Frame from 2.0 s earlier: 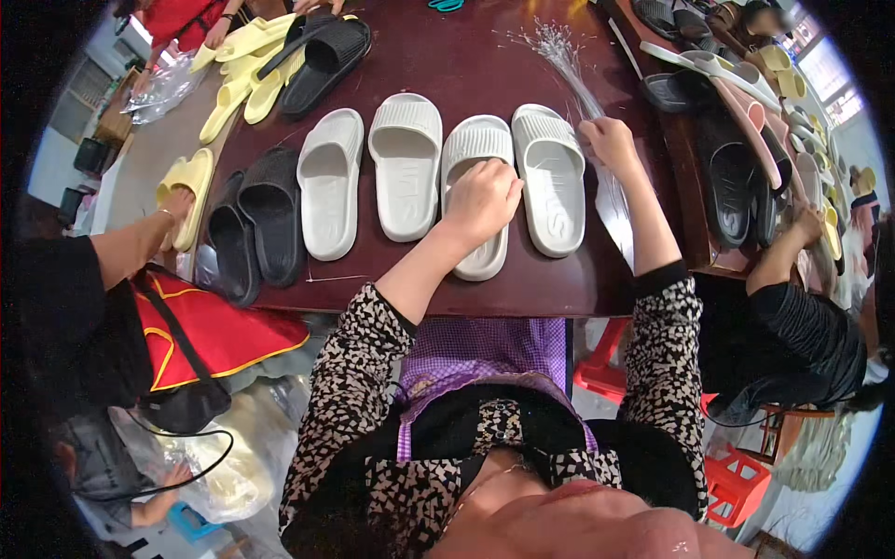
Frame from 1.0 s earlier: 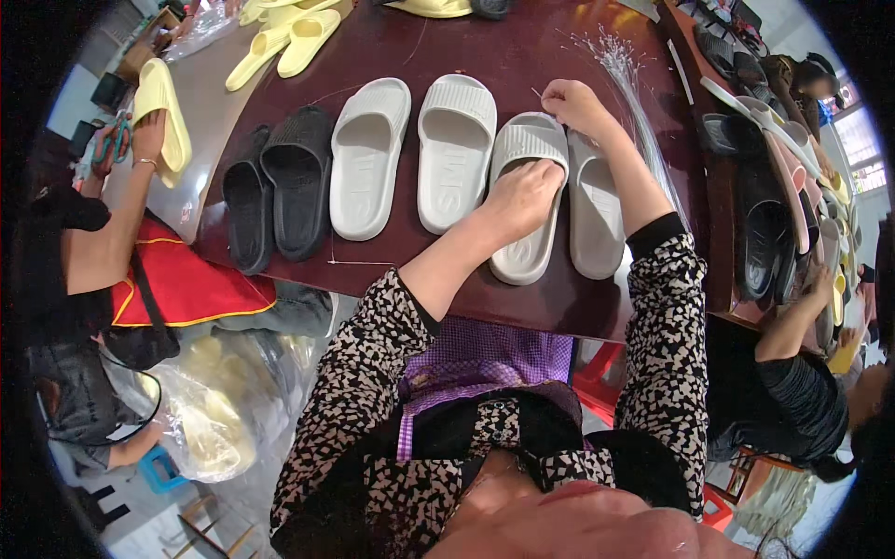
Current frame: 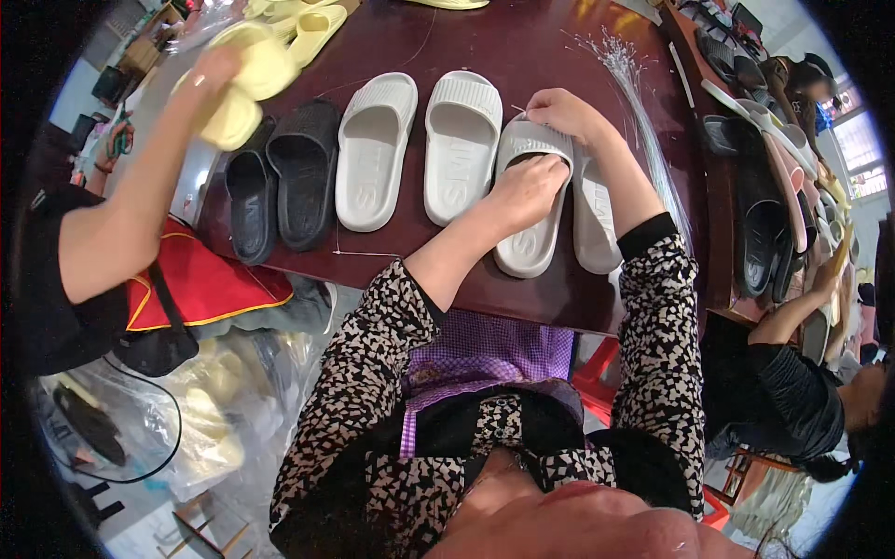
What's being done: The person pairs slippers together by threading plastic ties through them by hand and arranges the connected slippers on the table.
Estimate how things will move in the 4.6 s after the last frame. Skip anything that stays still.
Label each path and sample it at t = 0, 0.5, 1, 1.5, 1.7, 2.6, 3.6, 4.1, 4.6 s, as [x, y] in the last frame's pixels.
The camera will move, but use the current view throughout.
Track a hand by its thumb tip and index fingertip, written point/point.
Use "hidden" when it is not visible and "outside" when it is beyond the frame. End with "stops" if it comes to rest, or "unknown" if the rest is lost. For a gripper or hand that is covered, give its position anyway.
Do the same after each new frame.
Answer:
white ribbed slipper: [531, 196] [530, 196] [535, 224] [530, 223] [534, 222] [529, 221] [555, 200] [610, 208] [802, 189]
white ribbed slipper: [596, 207] [596, 207] [600, 236] [597, 232] [600, 230] [594, 226] [622, 196] [648, 179] [827, 205]
white ribbed slipper: [461, 147] [461, 147] [461, 147] [461, 147] [461, 147] [461, 147] [461, 147] [461, 147] [456, 178]
clear plastic tie: [523, 110] [549, 120] [545, 135] [546, 125] [546, 126] [540, 128] hidden hidden hidden
left hand: [553, 181]/[559, 178] [536, 136]/[540, 122] [543, 146]/[548, 132] [534, 133]/[535, 133] [537, 130]/[538, 131] [532, 132]/[532, 129] [519, 106]/[520, 101] [518, 138]/[521, 131] [459, 130]/[453, 117]
right hand: [532, 116]/[528, 115] [564, 115]/[559, 115] [553, 139]/[548, 138] [561, 132]/[561, 132] [559, 137]/[560, 135] [553, 141]/[554, 140] [579, 200]/[576, 182] [640, 192]/[642, 184] [834, 181]/[835, 169]

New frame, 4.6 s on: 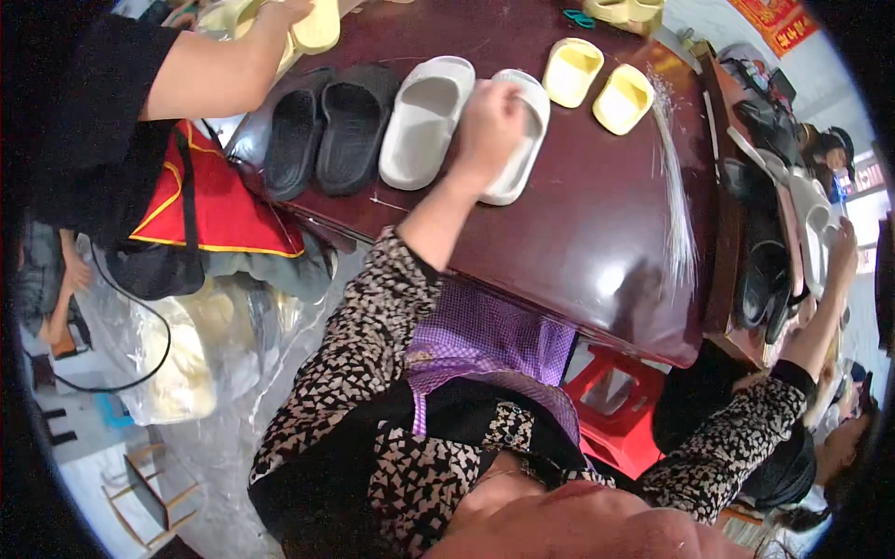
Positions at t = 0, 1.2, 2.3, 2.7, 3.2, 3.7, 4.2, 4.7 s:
white ribbed slipper: [515, 140] [614, 185] [635, 179] stops
white ribbed slipper: [425, 122] [541, 159] [565, 144] stops
clear plastic tie: hidden hidden [686, 219] [689, 206] [689, 220] [668, 285] [650, 268] [719, 274]
left hand: [518, 105]/[515, 92] [600, 173]/[600, 143] [697, 216]/[688, 218] [687, 222]/[681, 223] [679, 232]/[672, 231] [644, 304]/[638, 304] [637, 275]/[633, 280] [689, 262]/[695, 256]
right hand: [841, 227]/[843, 218] [695, 194]/[695, 188] [697, 181]/[697, 170] [699, 184]/[701, 175] [695, 186]/[696, 178] [692, 189]/[692, 181] [681, 260]/[676, 245] [755, 269]/[754, 253]

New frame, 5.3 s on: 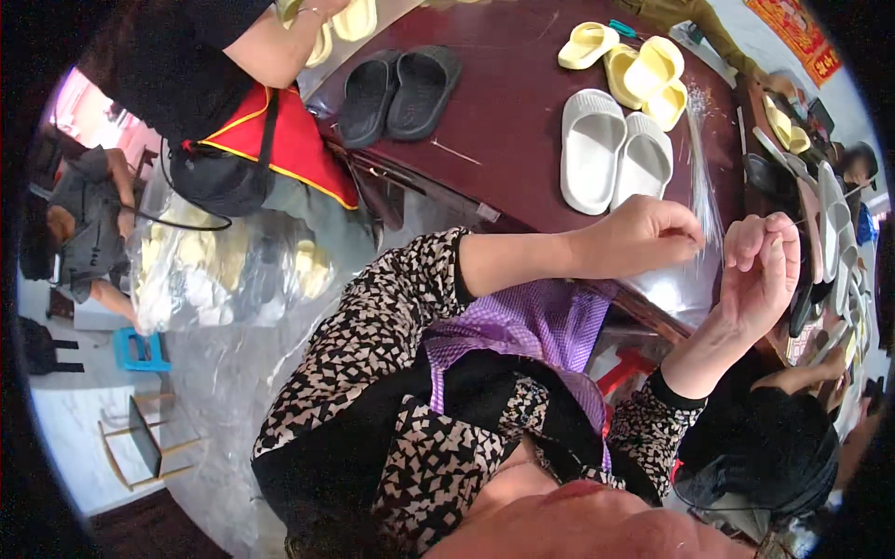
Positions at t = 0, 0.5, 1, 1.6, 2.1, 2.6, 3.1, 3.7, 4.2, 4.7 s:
clear plastic tie: [713, 254] [699, 216] [647, 231] [657, 228] [653, 229] [648, 190] [630, 216] [632, 223] [624, 217] [630, 147]
left hand: [693, 243]/[700, 238] [655, 235]/[659, 242] [612, 199]/[618, 190] [627, 222]/[655, 222] [642, 241]/[668, 238] [640, 188]/[650, 187] [617, 188]/[620, 189] [610, 186]/[610, 194] [599, 185]/[602, 194] [611, 134]/[610, 137]
right hand: [777, 238]/[769, 216] [746, 199]/[739, 187] [666, 204]/[662, 202] [671, 181]/[666, 182] [665, 183]/[662, 183] [661, 195]/[657, 201] [658, 197]/[660, 209] [666, 212]/[670, 222] [658, 208]/[660, 217] [655, 154]/[659, 163]

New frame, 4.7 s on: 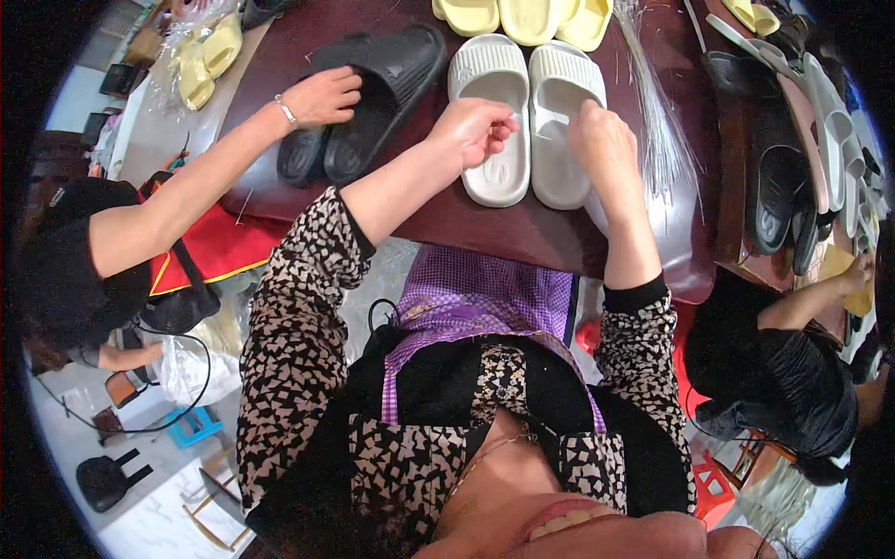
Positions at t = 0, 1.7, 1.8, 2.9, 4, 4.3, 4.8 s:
white ribbed slipper: [565, 122] [565, 122] [565, 122] [565, 122] [557, 159] [562, 163] [556, 167]
white ribbed slipper: [491, 119] [490, 125] [491, 122] [493, 127] [478, 157] [483, 157] [476, 162]
clear plastic tie: [543, 117] [559, 63] [560, 60] [505, 47] [522, 47] [525, 48] [521, 54]
left hand: [512, 110]/[513, 113] [520, 100]/[526, 101] [519, 100]/[526, 100] [522, 96]/[529, 96] [513, 54]/[517, 53] stops
right hand: [578, 116]/[587, 123] [585, 39]/[592, 47] [582, 30]/[587, 37] [502, 26]/[502, 31] [544, 45]/[535, 47] [540, 53]/[533, 52] [531, 64]/[527, 60]

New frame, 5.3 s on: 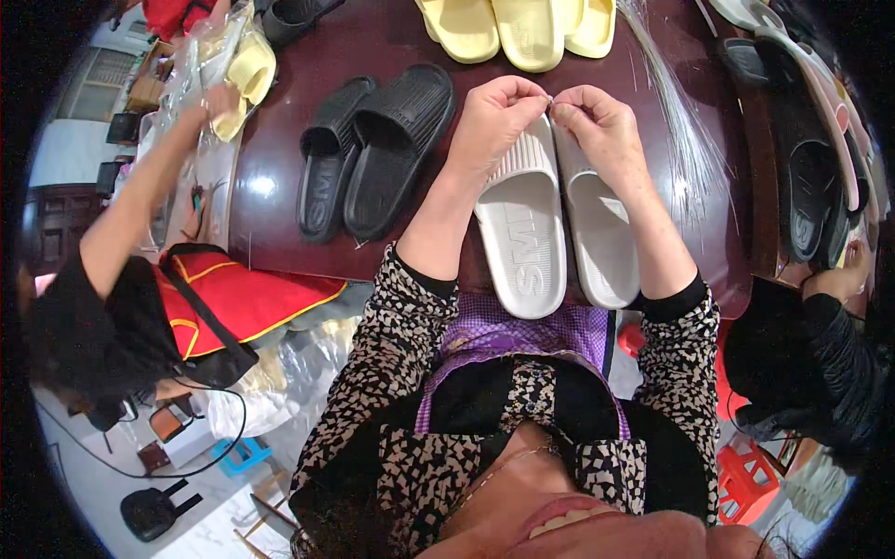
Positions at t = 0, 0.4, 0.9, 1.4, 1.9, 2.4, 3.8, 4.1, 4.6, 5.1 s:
white ribbed slipper: [598, 219] [551, 253] [553, 233] [582, 179] [722, 93] hidden hidden hidden hidden hidden
white ribbed slipper: [520, 221] [489, 252] [491, 235] [511, 210] [656, 144] [789, 52] hidden hidden hidden hidden
black slipper: [397, 148] [397, 148] [397, 148] [397, 148] [397, 148] [397, 148] [397, 148] [397, 148] [397, 148] [392, 185]
black slipper: [331, 158] [331, 158] [331, 158] [331, 158] [331, 158] [331, 158] [331, 158] [331, 158] [331, 158] [282, 265]
yellow ribbed slipper: [461, 25] [461, 25] [461, 25] [461, 25] [461, 25] [461, 25] hidden [790, 31] hidden hidden
yellow ribbed slipper: [529, 29] [529, 29] [529, 29] [529, 29] [529, 29] [529, 29] [824, 70] hidden hidden hidden
clear plastic tie: [550, 99] [517, 129] [494, 115] [512, 93] hidden hidden hidden hidden hidden hidden
left hand: [543, 101]/[546, 100] [509, 137]/[513, 138] [478, 109]/[482, 110] [500, 90]/[503, 92] [514, 61]/[513, 52] [477, 98]/[480, 86] [469, 112]/[474, 102] [486, 116]/[491, 107] [487, 158]/[487, 147] [321, 242]/[292, 226]
right hand: [560, 108]/[556, 105] [526, 136]/[522, 134] [560, 210]/[554, 192] [539, 190]/[541, 145] [684, 107]/[676, 64] outside unknown

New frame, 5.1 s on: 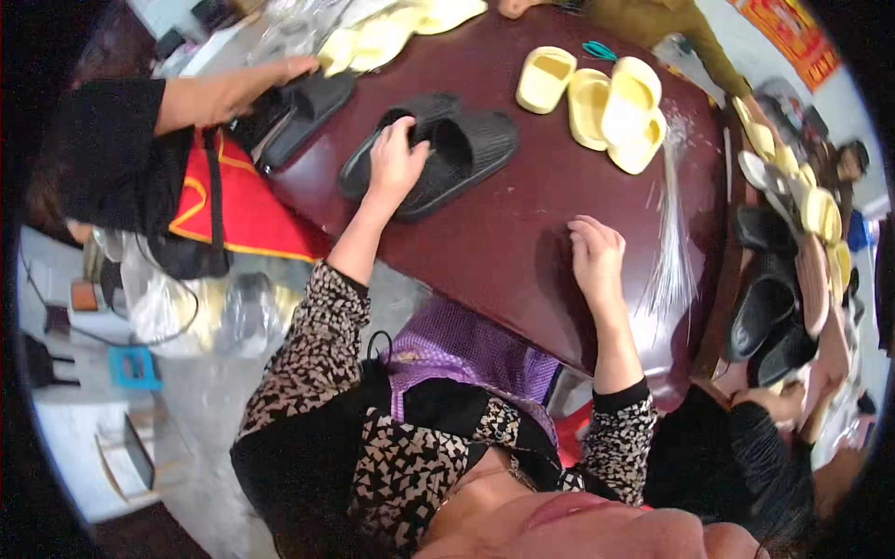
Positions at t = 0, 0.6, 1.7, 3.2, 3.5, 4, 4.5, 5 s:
black slipper: [454, 161] [514, 170] [622, 209] stops
black slipper: [385, 140] [470, 138] [732, 215] stops
clear plastic tie: hidden hidden hidden [714, 215] [702, 196] [687, 175] [606, 60] [652, 170]
left hand: [425, 143]/[414, 119] [537, 137]/[532, 119] [612, 200]/[619, 169] [707, 205]/[709, 203] [700, 187]/[699, 191] [683, 149]/[685, 148] [589, 39]/[587, 38] [633, 150]/[632, 150]
right hand: [581, 235]/[578, 225] [611, 226]/[609, 217] [715, 219]/[714, 216] [727, 215]/[717, 225] [697, 207]/[704, 195] [681, 211]/[697, 200] [680, 210]/[695, 200] [697, 202]/[705, 189]

